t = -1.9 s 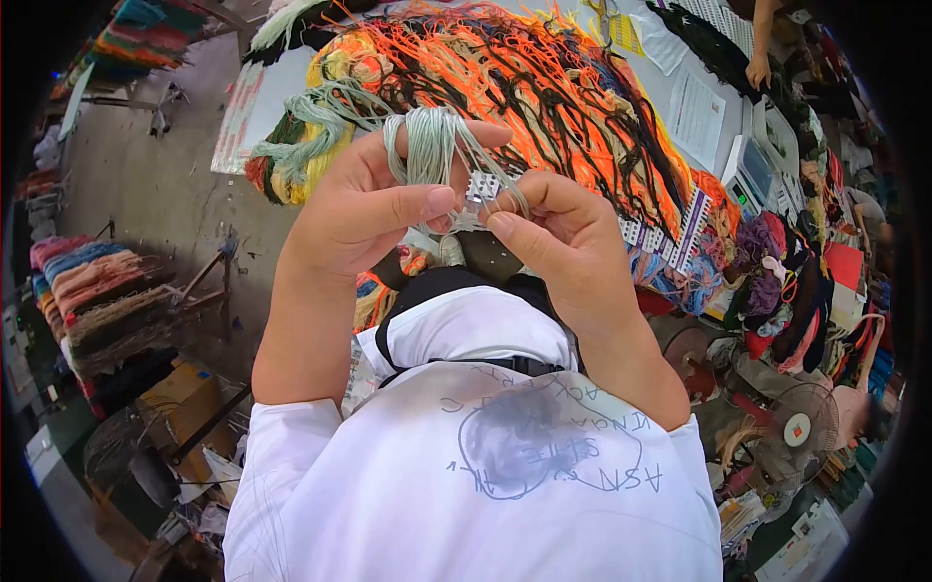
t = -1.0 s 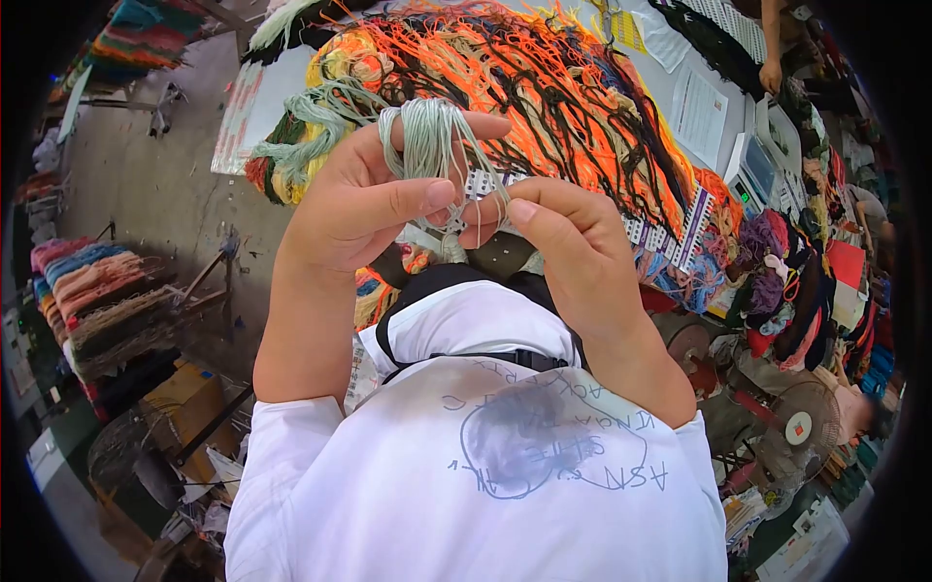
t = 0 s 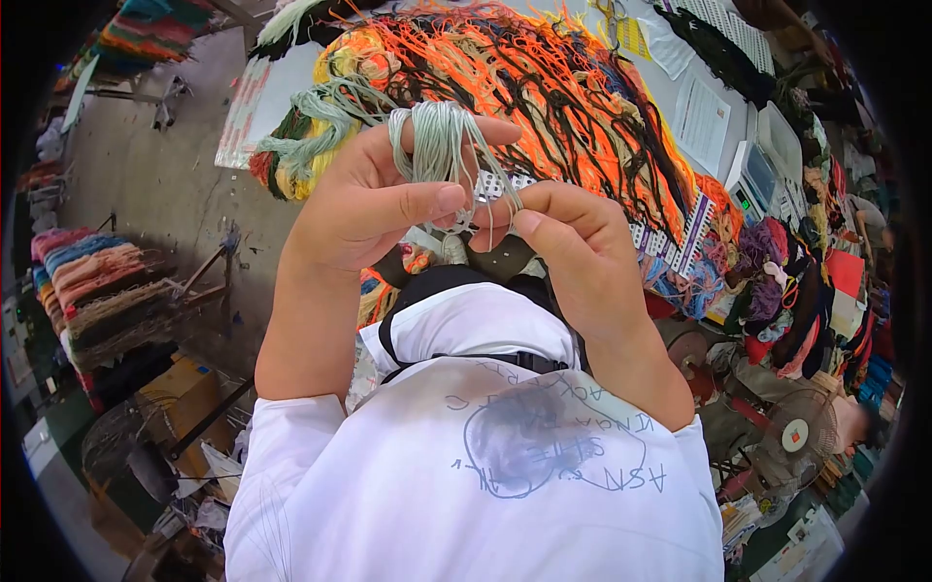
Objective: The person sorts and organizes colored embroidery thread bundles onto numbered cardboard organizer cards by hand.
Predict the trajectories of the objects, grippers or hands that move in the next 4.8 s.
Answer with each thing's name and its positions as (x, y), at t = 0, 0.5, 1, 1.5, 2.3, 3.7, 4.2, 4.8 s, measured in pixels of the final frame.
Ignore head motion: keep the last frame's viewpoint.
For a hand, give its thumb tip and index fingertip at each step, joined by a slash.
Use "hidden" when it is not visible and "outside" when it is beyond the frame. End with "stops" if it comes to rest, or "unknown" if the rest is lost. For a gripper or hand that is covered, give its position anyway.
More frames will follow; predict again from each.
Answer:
pale green embroidery thread bundle: (437, 140) (438, 135) (440, 133) (437, 135) (429, 133) (426, 128) (268, 163) (453, 167)
left hand: (464, 197)/(496, 124) (456, 193)/(493, 121) (460, 188)/(500, 120) (462, 188)/(490, 123) (460, 172)/(481, 114) (333, 119)/(339, 141) (202, 120)/(208, 119) (485, 181)/(478, 180)
right hand: (520, 216)/(489, 222) (518, 214)/(488, 213) (516, 211)/(489, 208) (477, 212)/(480, 206) (463, 207)/(472, 203) (644, 208)/(636, 212) (776, 336)/(778, 331) (492, 176)/(493, 179)

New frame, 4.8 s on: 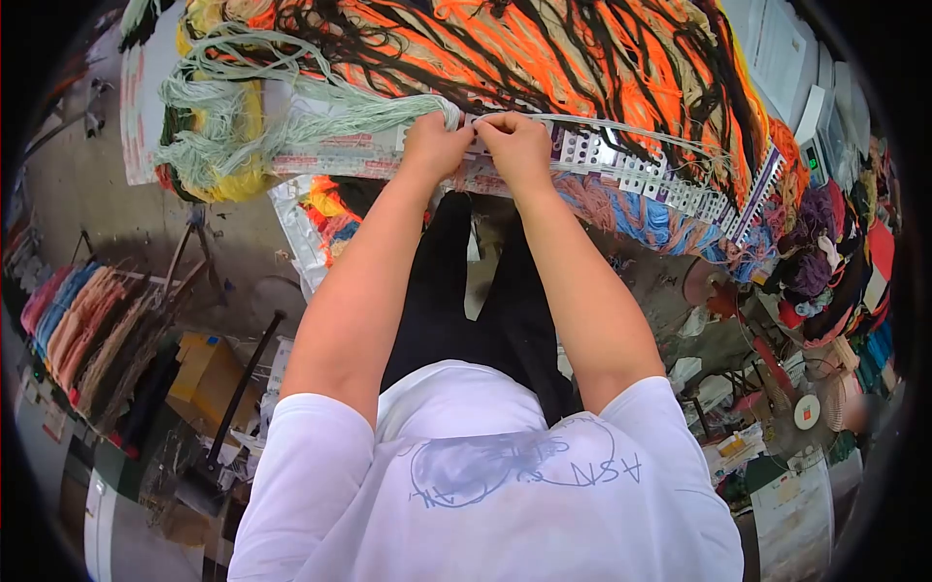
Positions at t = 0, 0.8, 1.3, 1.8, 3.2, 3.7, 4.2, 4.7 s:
pale green embroidery thread bundle: (415, 111) (351, 110) (421, 91) (224, 118) outside outside outside outside
left hand: (469, 127)/(458, 122) (340, 100)/(359, 93) (458, 118)/(453, 110) (185, 69)/(184, 72) outside unknown
right hand: (481, 122)/(482, 124) (512, 141)/(516, 123) (501, 133)/(501, 120) (504, 131)/(507, 121) outside outside outside outside

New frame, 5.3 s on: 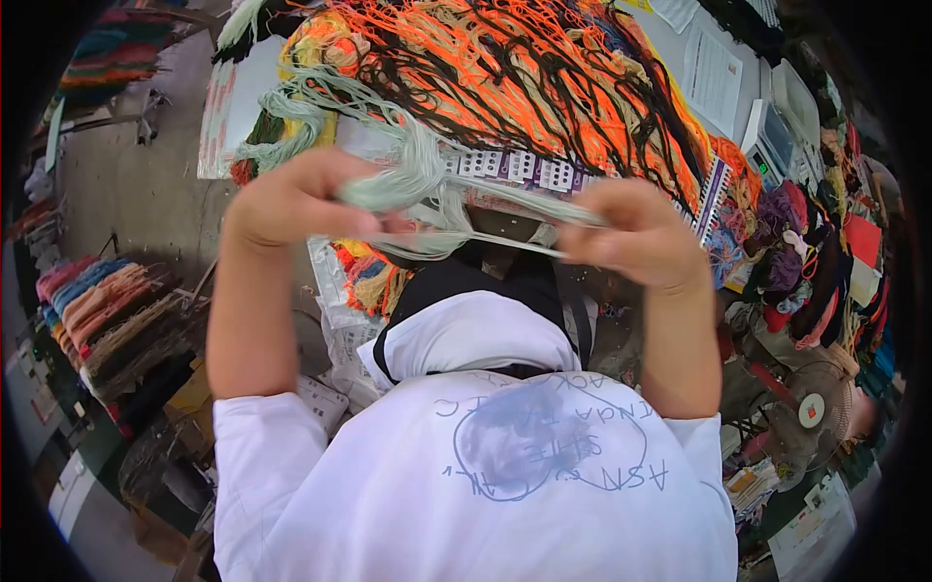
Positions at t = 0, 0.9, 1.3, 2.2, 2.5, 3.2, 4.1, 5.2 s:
pale green embroidery thread bundle: (405, 175) (440, 137) (457, 139) (460, 134) (457, 126) (470, 138) (428, 146) (454, 122)
left hand: (371, 233)/(401, 216) (479, 158)/(480, 158) (492, 158)/(492, 165) (474, 141)/(475, 133) (468, 145)/(467, 139) (470, 107)/(514, 120) (420, 105)/(512, 116) (489, 168)/(509, 118)
right hand: (590, 245)/(576, 240) (543, 163)/(543, 165) (504, 158)/(507, 160) (527, 154)/(528, 147) (520, 163)/(520, 154) (482, 161)/(481, 155) (465, 182)/(469, 168) (523, 191)/(520, 172)

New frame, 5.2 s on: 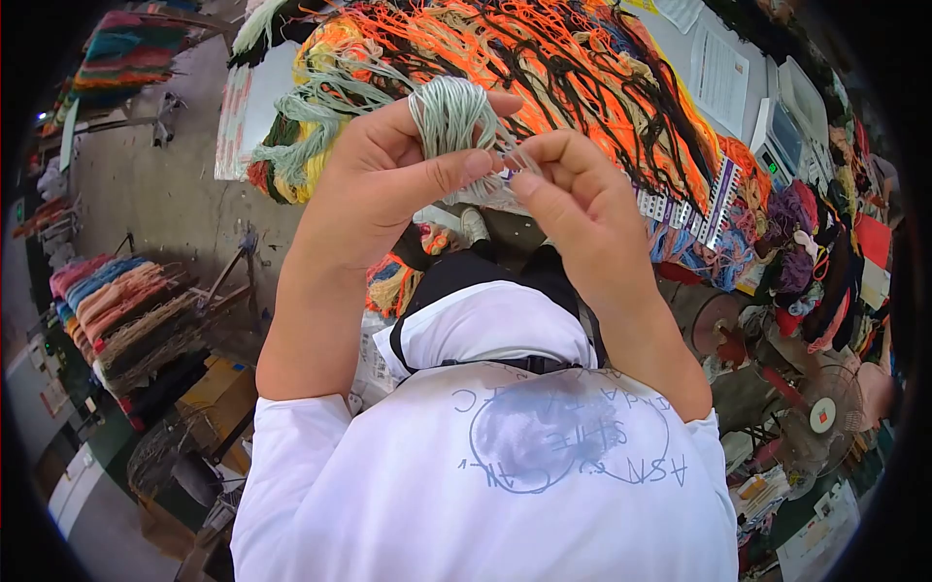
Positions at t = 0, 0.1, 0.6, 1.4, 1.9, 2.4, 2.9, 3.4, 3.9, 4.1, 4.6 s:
pale green embroidery thread bundle: (453, 119) (456, 120) (465, 116) (476, 99) (278, 141) (485, 143) (487, 141) (488, 137) (455, 115) (376, 95) (523, 135)
left hand: (484, 160)/(503, 114) (488, 160)/(502, 112) (512, 180)/(507, 77) (480, 145)/(532, 102) (178, 135)/(177, 143) (518, 163)/(516, 160) (523, 162)/(522, 165) (497, 139)/(504, 138) (452, 119)/(449, 122) (341, 74)/(340, 75) (529, 110)/(569, 123)
right hand: (519, 182)/(517, 165) (506, 193)/(510, 181) (525, 198)/(528, 187) (578, 181)/(562, 182) (786, 333)/(783, 328) (538, 161)/(538, 162) (536, 168)/(535, 163) (551, 164)/(552, 157) (546, 167)/(549, 160) (547, 165)/(549, 159) (541, 161)/(539, 161)

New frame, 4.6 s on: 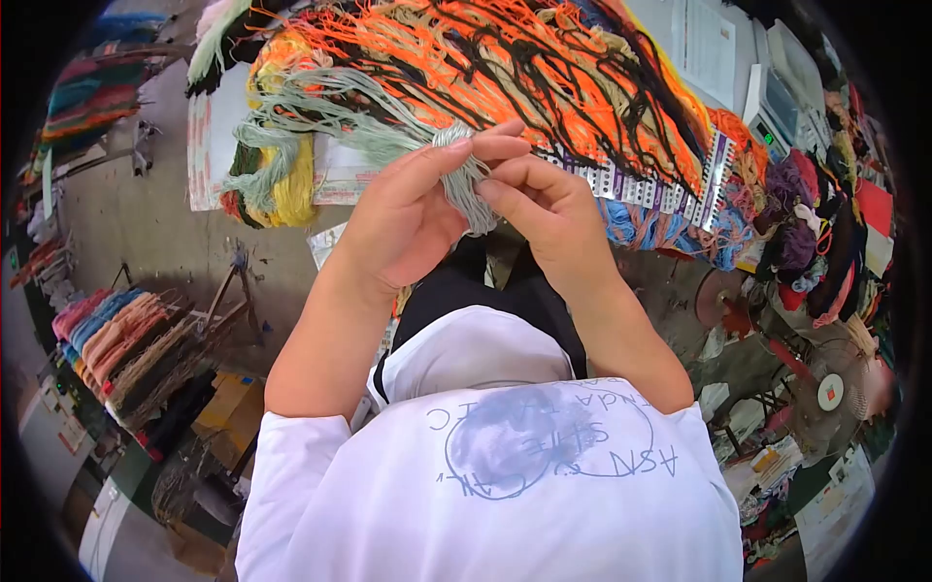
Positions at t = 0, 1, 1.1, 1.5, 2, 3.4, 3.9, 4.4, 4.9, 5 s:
pale green embroidery thread bundle: (460, 167) (418, 227) (413, 226) (410, 224) (409, 226) (419, 182) (292, 152) (450, 132) (470, 136) (471, 137)
left hand: (460, 138)/(516, 144) (477, 290)/(508, 185) (474, 291)/(506, 188) (456, 282)/(505, 187) (466, 304)/(508, 179) (451, 252)/(501, 163) (161, 172)/(156, 185) (493, 160)/(494, 152) (508, 159)/(510, 161) (507, 157)/(510, 161)
right hand: (486, 194)/(485, 192) (516, 293)/(496, 278) (516, 291)/(495, 276) (525, 290)/(503, 279) (521, 305)/(519, 290) (542, 220)/(529, 222) (779, 300)/(776, 298) (561, 166)/(561, 165) (517, 163)/(517, 160) (516, 169)/(516, 165)

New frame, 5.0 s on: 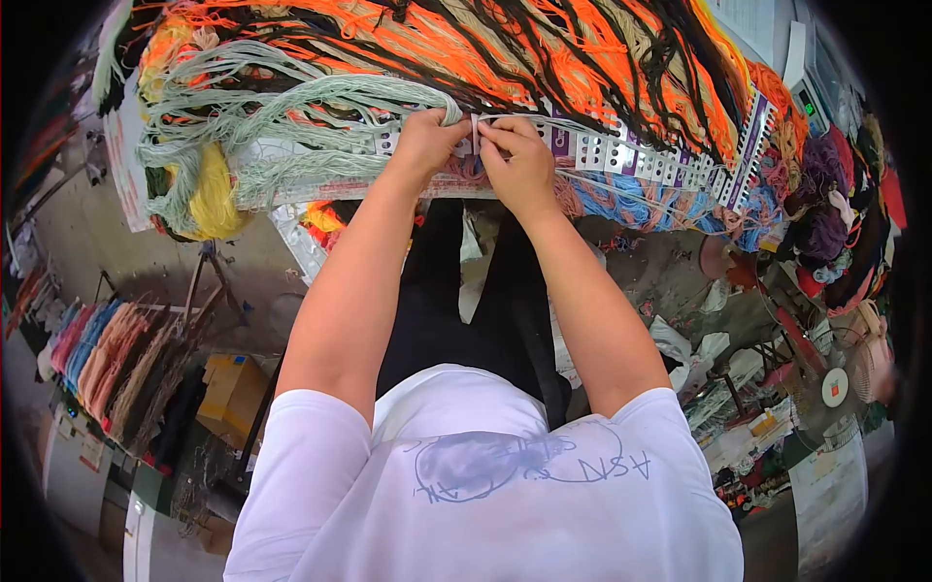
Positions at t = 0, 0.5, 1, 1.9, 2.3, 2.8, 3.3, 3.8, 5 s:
pale green embroidery thread bundle: (415, 97) (390, 105) (263, 90) (334, 573) outside (328, 580) (311, 533) (149, 239) (446, 91)
left hand: (470, 121)/(475, 125) (396, 109)/(412, 107) (212, 95)/(208, 103) outside/(549, 557) outside outside outside/(487, 534) (79, 215)/(76, 231) (504, 130)/(506, 129)
right hand: (483, 141)/(483, 134) (520, 131)/(522, 122) (516, 118)/(518, 110) (511, 572)/(485, 546) outside/(524, 543) (446, 569)/(429, 539) (486, 532)/(493, 504) (816, 296)/(813, 301) (515, 141)/(516, 134)

